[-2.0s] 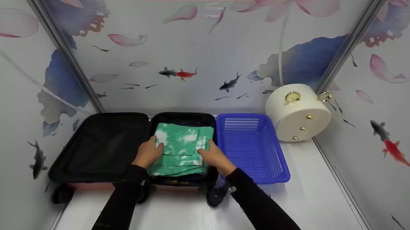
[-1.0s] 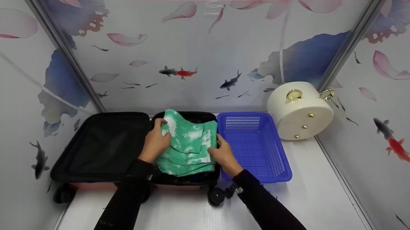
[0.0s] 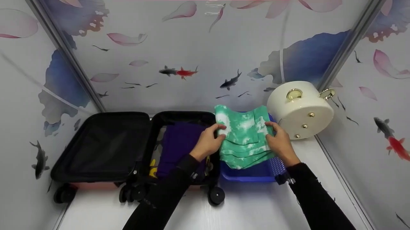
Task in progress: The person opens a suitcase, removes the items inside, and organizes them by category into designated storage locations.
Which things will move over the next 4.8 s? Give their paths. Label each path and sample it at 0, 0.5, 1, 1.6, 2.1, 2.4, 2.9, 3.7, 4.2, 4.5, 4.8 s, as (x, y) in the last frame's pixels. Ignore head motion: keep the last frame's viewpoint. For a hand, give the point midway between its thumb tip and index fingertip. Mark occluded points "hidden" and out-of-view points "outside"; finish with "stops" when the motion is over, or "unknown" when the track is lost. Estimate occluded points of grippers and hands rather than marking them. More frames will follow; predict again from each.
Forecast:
green and white tie-dye garment: (245, 137) (247, 144) (243, 148) (218, 133) stops
purple garment: (179, 147) (179, 147) (179, 147) (186, 150) (182, 150) (183, 149) (186, 146) (214, 136) (243, 138) (247, 141) (248, 146)
left hand: (228, 131) (237, 139) (228, 137) (177, 131) (169, 139) (173, 140) (185, 130) (207, 122) (231, 130) (238, 137) (243, 144)
right hand: (269, 129) (271, 139) (259, 137) (215, 139) (207, 144) (206, 143) (203, 144) (237, 128) (260, 129) (264, 134) (266, 137)

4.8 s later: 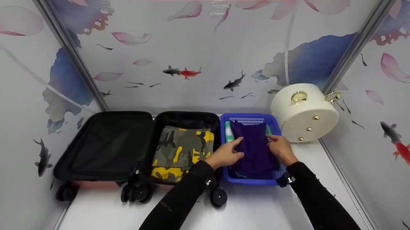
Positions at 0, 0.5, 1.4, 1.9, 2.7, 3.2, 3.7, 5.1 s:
grey and yellow camouflage garment: (182, 153) (182, 153) (185, 154) (185, 154) (187, 153) (199, 147) (226, 139) (249, 145)
left hand: (246, 146) (216, 135) (172, 140) (172, 141) (182, 136) (198, 127) (218, 123) (231, 144)
right hand: (270, 140) (259, 136) (208, 144) (210, 146) (206, 147) (215, 137) (241, 127) (274, 140)

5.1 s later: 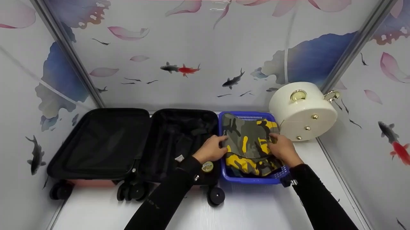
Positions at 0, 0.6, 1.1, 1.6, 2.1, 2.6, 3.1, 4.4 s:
grey and yellow camouflage garment: (250, 145) (248, 144) (250, 134) stops
blue plastic basket: (254, 148) (254, 148) (255, 147) (255, 147) (254, 143) (252, 133) (249, 125) (249, 125)
left hand: (230, 143) (208, 148) (193, 172) (191, 185) stops
right hand: (272, 139) (274, 140) (248, 173) (244, 181) (244, 175) (243, 162) (242, 152) (296, 95)

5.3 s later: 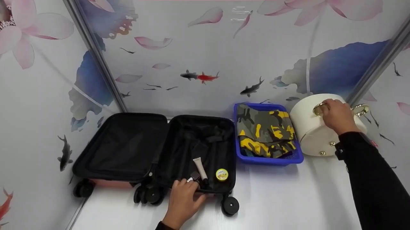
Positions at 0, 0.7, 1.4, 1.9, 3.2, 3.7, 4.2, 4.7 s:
cream cosmetics organizer with drawers: (325, 126) (330, 135) (339, 150) (344, 164) (324, 193) (315, 192) stops
left hand: (205, 192) (206, 192) (206, 192) (205, 192) (205, 192) (206, 193) (210, 190) (252, 184)
right hand: (324, 106) (326, 118) (332, 135) (334, 142) (312, 152) (302, 150) (298, 151) (298, 154)

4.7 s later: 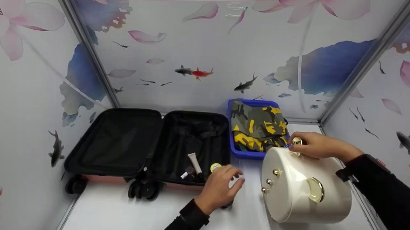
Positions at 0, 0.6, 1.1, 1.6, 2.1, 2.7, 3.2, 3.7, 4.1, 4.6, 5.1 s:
pale cosmetic tube with black cap: (195, 165) (195, 165) (195, 165) (195, 165) (195, 165) (198, 169) (202, 160) (235, 141) (278, 164) (286, 182) (282, 183)
left hand: (245, 177) (280, 175) (266, 175) (258, 174) (219, 154) (200, 167) (202, 160) (233, 141) (271, 159) (276, 175) (271, 177)

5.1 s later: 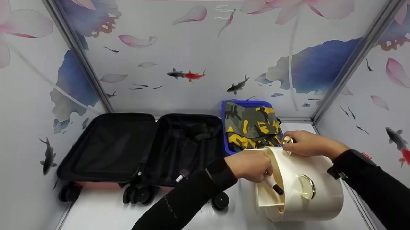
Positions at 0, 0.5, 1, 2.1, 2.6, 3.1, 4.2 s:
left hand: (264, 177) (265, 178) (267, 181) (244, 162) (246, 179) (259, 175) (265, 185)

